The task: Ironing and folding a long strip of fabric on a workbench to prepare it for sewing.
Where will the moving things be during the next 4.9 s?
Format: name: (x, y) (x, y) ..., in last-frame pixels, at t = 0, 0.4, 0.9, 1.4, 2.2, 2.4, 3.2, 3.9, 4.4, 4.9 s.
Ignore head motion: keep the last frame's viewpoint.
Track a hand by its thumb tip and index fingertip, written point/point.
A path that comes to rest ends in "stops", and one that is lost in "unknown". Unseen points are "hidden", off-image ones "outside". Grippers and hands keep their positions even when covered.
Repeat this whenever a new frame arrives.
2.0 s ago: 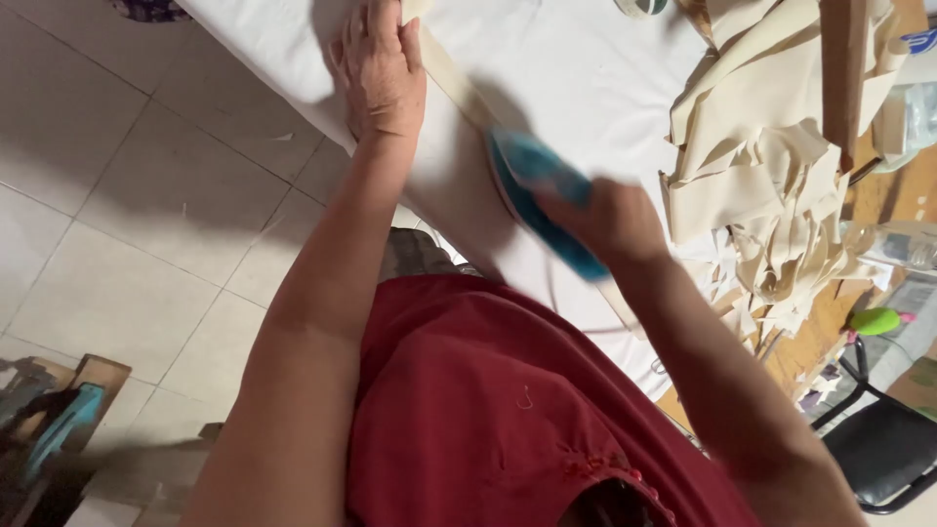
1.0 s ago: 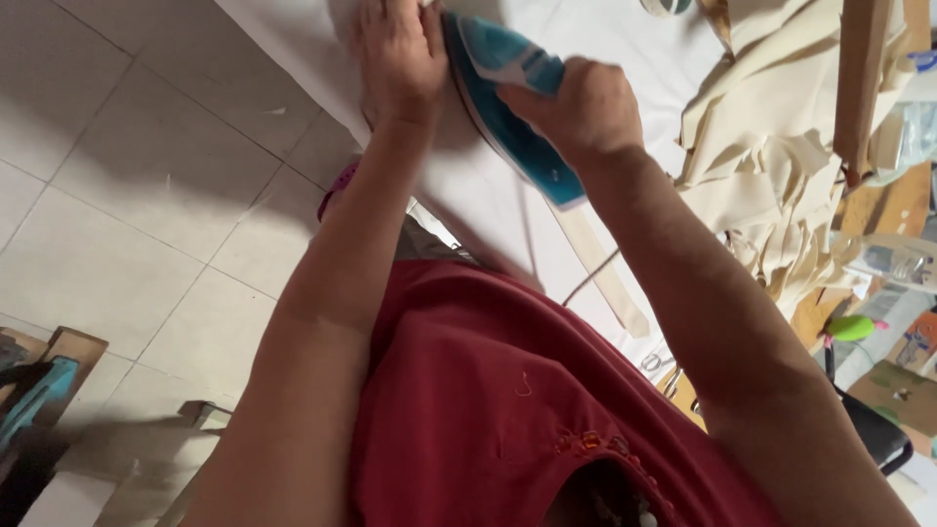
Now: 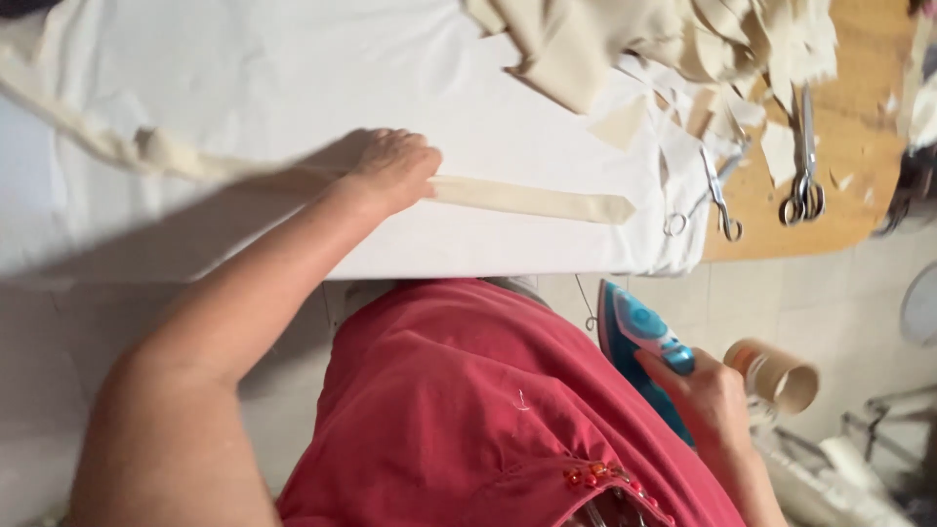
blue and white steam iron: (647, 356) (694, 392) (712, 386) (723, 320) (675, 291) (669, 299) (668, 312) (596, 190) (607, 200) (528, 191)
long cream fabric strip (necktie): (300, 176) (353, 127) (506, 97) (410, 104) (363, 181) (379, 161) (395, 158) (360, 146) (362, 140) (320, 153)
left hand: (432, 193)/(426, 175) (649, 197)/(643, 185) (731, 162)/(755, 140) (366, 104)/(358, 95) (330, 193)/(322, 180) (315, 145)/(331, 154) (318, 159)/(337, 164) (321, 177)/(313, 180) (277, 107)/(233, 119) (242, 148)/(211, 124)
right hand: (643, 357)/(672, 385) (694, 394)/(696, 414) (710, 391)/(728, 428) (724, 335)/(744, 352) (678, 308)/(697, 306) (670, 314)/(692, 323) (671, 326)/(692, 335) (585, 204)/(626, 199) (604, 210)/(642, 196) (529, 201)/(567, 183)

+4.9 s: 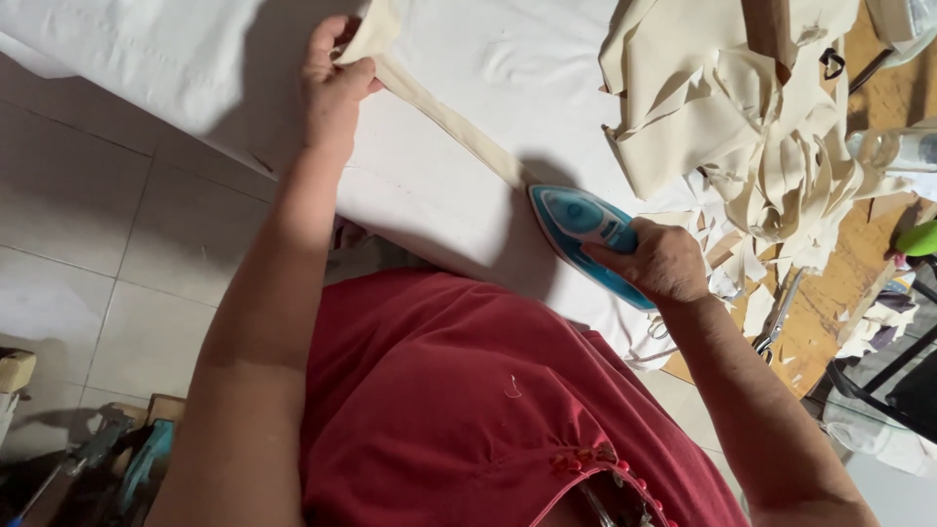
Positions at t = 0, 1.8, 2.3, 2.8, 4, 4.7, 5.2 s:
blue and white steam iron: (590, 242) (529, 187) (500, 178) (517, 174) (443, 132) (413, 113) (399, 104)
long cream fabric strip (necktie): (432, 107) hidden (338, 50) (342, 57) (310, 30) (271, 21) (239, 10)
right hand: (589, 251)/(625, 252) (520, 197)/(565, 193) (494, 190)/(539, 188) (513, 179)/(560, 185) (430, 137)/(494, 131) (397, 112)/(457, 105) (377, 100)/(444, 89)

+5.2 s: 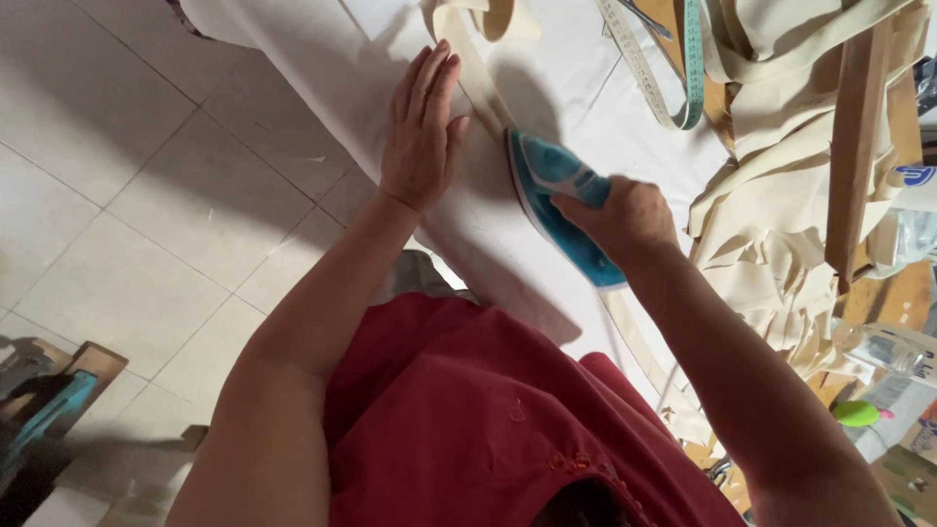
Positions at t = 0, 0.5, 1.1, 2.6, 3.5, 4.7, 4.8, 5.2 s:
blue and white steam iron: (562, 202) (599, 249) (614, 288) (633, 325) (596, 359) outside outside (657, 482)
long cream fabric strip (necktie): (480, 91) (521, 142) (533, 159) (585, 241) (602, 261) (668, 424) (679, 440) (634, 345)
left hand: (464, 117)/(456, 60) (501, 136)/(493, 108) (501, 136)/(494, 105) (565, 217)/(590, 200) (585, 249)/(602, 231) (696, 464)/(704, 454) (728, 481)/(733, 479) (625, 302)/(646, 283)
right hand: (553, 197)/(600, 203) (595, 250)/(633, 265) (616, 292)/(647, 305) (631, 327)/(654, 346) (591, 361)/(609, 386) outside outside (657, 499)/(660, 504)

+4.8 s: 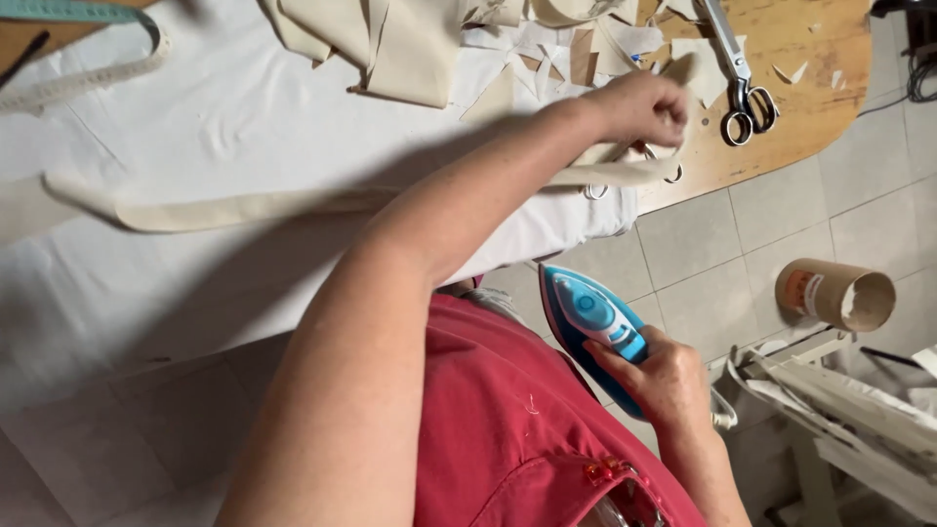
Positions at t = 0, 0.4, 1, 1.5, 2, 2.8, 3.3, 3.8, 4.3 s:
blue and white steam iron: (596, 332) (541, 267) (541, 205) (455, 222) (422, 216) (340, 235) (296, 241) (259, 242) (259, 241)
long cream fabric strip (necktie): (578, 176) (404, 196) (325, 231) (316, 236) (280, 233) (162, 250) (130, 255) (128, 233) (151, 233)
left hand: (668, 139)/(668, 131) (338, 192)/(328, 157) (263, 243)/(276, 257) (241, 242)/(240, 268) (179, 243)/(208, 227) (12, 236)/outside (16, 225)/(5, 235) (37, 224)/(39, 237) (80, 215)/(80, 244)
right hand: (593, 348)/(625, 351) (544, 287)/(576, 273) (532, 217)/(577, 205) (449, 237)/(494, 215) (417, 234)/(458, 202) (331, 253)/(373, 206) (295, 255)/(327, 215) (255, 256)/(292, 214) (251, 261)/(295, 213)

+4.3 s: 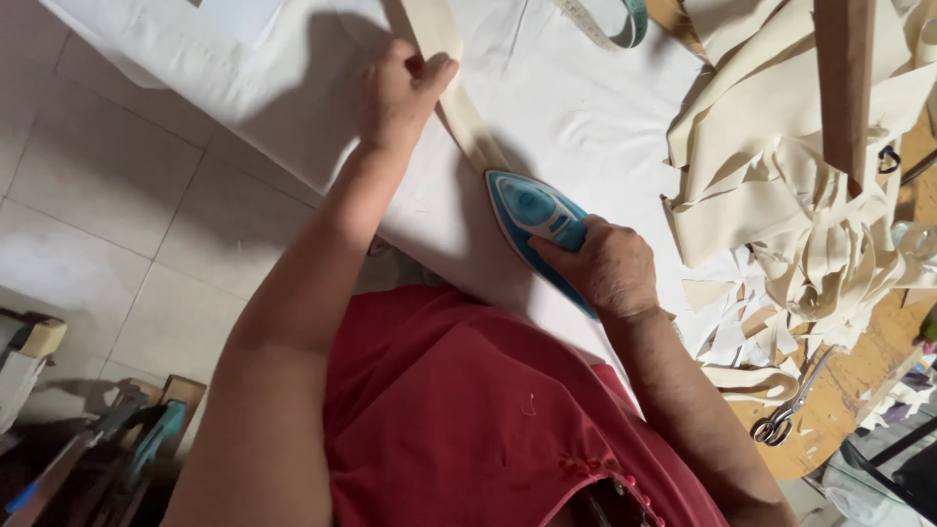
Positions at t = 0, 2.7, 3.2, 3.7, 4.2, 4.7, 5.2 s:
blue and white steam iron: (545, 234) (474, 166) (396, 150) (469, 168) (542, 283) (622, 437) (644, 481)
long cream fabric strip (necktie): (468, 129) hidden (551, 284) (554, 296) (498, 178) (561, 257) (639, 334)
right hand: (535, 246)/(585, 246) (463, 155)/(510, 167) (394, 116)/(409, 174) (468, 149)/(478, 198) (539, 276)/(546, 312) (623, 444)/(626, 470) (645, 494)/(650, 512)

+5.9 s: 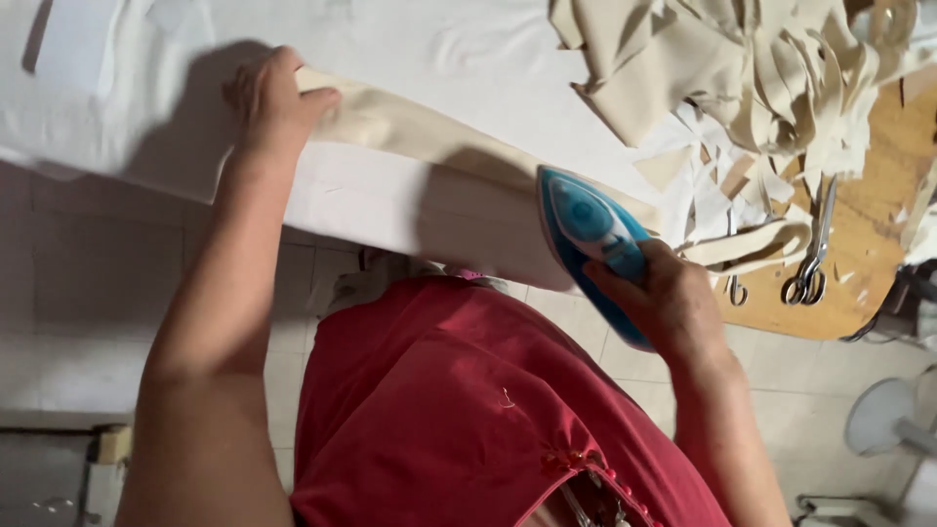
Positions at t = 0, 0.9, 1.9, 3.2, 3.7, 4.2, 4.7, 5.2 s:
blue and white steam iron: (597, 250) (242, 95) (77, 85) (223, 103) (106, 84) (261, 201) (257, 159) (251, 155)
long cream fabric strip (necktie): (505, 164) (491, 157) (491, 157) (491, 157) (491, 157) (491, 157) (487, 147) (484, 145)
left hand: (334, 96)/(299, 71) (194, 71)/(195, 38) (137, 69)/(118, 13) (49, 77)/(4, 38) (37, 117)/(6, 86) (116, 103)/(98, 75) (212, 44)/(215, 13) (226, 64)/(225, 39)
right hand: (590, 274)/(624, 275) (237, 93)/(242, 134) (64, 56)/(92, 114) (223, 101)/(236, 137) (93, 85)/(127, 123) (252, 222)/(292, 207) (245, 166)/(289, 185) (227, 159)/(284, 177)

